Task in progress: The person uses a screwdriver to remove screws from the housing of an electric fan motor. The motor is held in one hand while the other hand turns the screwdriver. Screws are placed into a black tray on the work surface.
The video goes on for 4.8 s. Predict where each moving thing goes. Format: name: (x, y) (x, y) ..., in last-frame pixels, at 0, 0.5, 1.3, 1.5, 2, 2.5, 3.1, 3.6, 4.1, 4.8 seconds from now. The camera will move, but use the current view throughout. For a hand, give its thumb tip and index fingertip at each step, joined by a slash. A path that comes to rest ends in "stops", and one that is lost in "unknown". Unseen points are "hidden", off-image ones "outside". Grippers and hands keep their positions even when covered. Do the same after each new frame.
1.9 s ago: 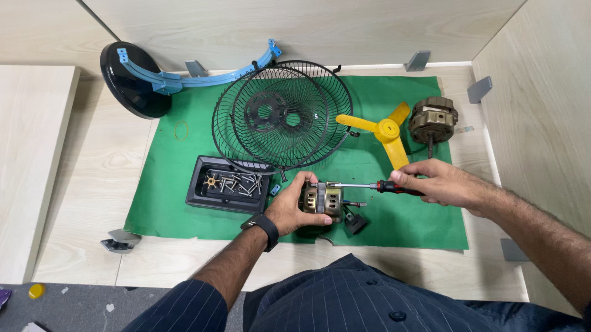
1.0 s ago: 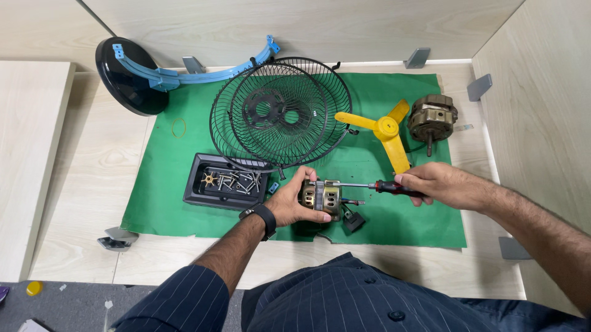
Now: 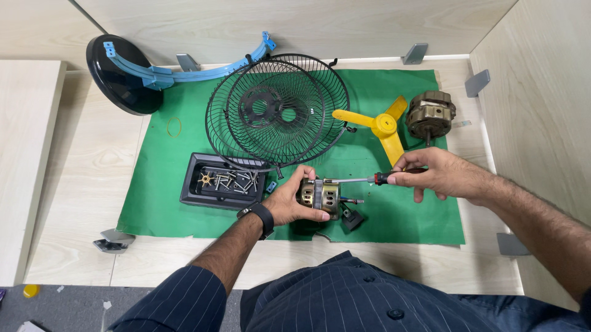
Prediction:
right hand: (390, 178)/(401, 183) (393, 172)/(408, 193) (389, 176)/(394, 178) (389, 179)/(391, 181) (379, 199)/(392, 187) (386, 187)/(394, 186) (387, 187)/(391, 183) (388, 187)/(391, 181) (395, 177)/(410, 194) (390, 190)/(405, 188)

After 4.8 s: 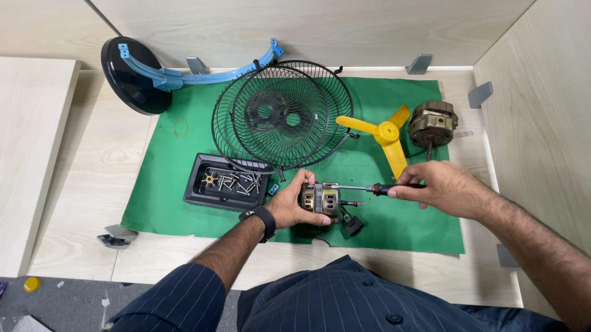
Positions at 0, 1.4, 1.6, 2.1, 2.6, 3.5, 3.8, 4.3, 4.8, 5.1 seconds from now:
left hand: (327, 222)/(315, 184) (327, 221)/(313, 185) (327, 223)/(313, 185) (327, 222)/(312, 185) (326, 223)/(312, 186) (326, 222)/(312, 186) (326, 218)/(313, 186) (309, 183)/(309, 185) stops
right hand: (391, 195)/(406, 194) (388, 194)/(391, 180) (385, 188)/(392, 185) (385, 207)/(401, 194) (390, 183)/(393, 185) (398, 174)/(393, 183) (398, 180)/(400, 195) (391, 186)/(396, 186) (391, 190)/(393, 181) (395, 176)/(396, 193)

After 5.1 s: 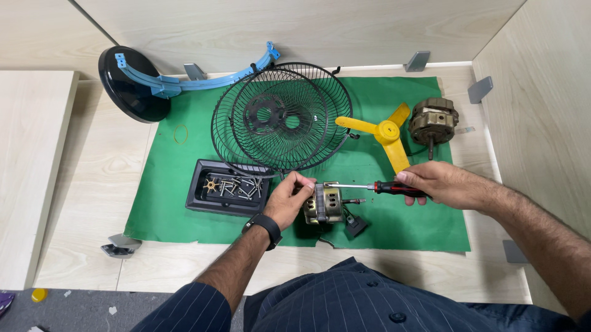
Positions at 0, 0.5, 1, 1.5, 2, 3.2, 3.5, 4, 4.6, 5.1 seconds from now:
red and black screwdriver: (379, 187) (380, 190) (381, 187) (379, 191) (377, 189) (382, 175) (385, 176) (382, 181) (381, 173) (381, 177)
right hand: (395, 175)/(398, 191) (394, 184)/(393, 184) (396, 196)/(395, 185) (395, 185)/(411, 202) (401, 178)/(409, 196) (419, 140)/(408, 140) (423, 139)/(416, 133) (407, 160)/(407, 174) (428, 134)/(419, 135) (412, 144)/(407, 168)

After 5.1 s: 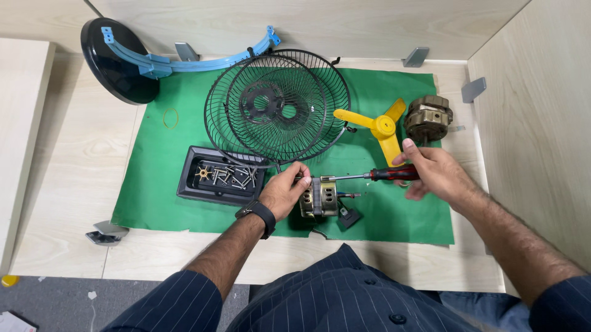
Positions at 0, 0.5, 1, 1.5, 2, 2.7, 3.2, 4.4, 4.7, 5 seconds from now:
red and black screwdriver: (374, 174) (375, 170) (376, 171) (378, 172) (378, 174) (378, 180) (386, 174) (344, 171) (349, 170) (344, 170)
left hand: (309, 178)/(307, 179) (308, 177)/(307, 178) (308, 177)/(306, 177) (311, 177)/(309, 178) (311, 177)/(309, 179) (312, 176)/(310, 177) (313, 175)/(311, 177) (317, 174)/(314, 177) (324, 175)/(319, 177) (326, 176)/(323, 178)
right hand: (408, 143)/(400, 166) (398, 171)/(396, 158) (423, 136)/(425, 137) (415, 139)/(403, 156) (400, 175)/(401, 167) (391, 192)/(399, 177) (394, 184)/(392, 178) (338, 185)/(345, 184) (340, 188)/(349, 179) (342, 185)/(347, 179)

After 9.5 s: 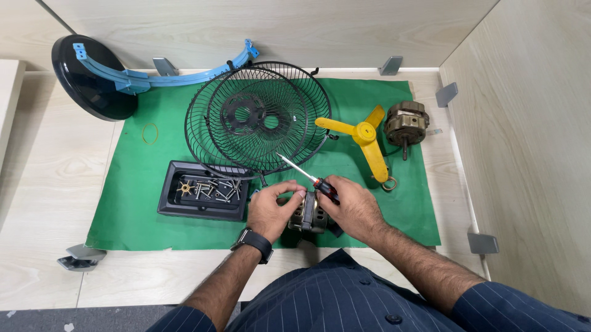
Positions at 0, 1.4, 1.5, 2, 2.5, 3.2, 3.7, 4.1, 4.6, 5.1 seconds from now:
red and black screwdriver: (317, 183) (322, 184) (322, 184) (336, 178) (312, 182) (306, 187) (306, 188) (303, 190) (322, 184) (331, 179)
brass-coloured fan motor with capacitor: (308, 212) (308, 211) (308, 211) (305, 207) (303, 206) (303, 205) (304, 207) (305, 208) (307, 199) (312, 190)
left hand: (302, 194)/(301, 189) (225, 192)/(218, 194) (222, 195)/(216, 195) (252, 217)/(232, 193) (254, 206)/(235, 192) (262, 190)/(261, 182) (274, 219)/(260, 186) (297, 227)/(304, 182) (301, 214)/(303, 176) (310, 202)/(306, 184)
right hand: (320, 196)/(329, 195) (324, 198)/(330, 199) (325, 198)/(331, 200) (337, 192)/(342, 194) (316, 197)/(318, 196) (302, 216)/(318, 201) (302, 219)/(316, 196) (303, 214)/(310, 190) (321, 211)/(332, 184) (320, 205)/(332, 175)

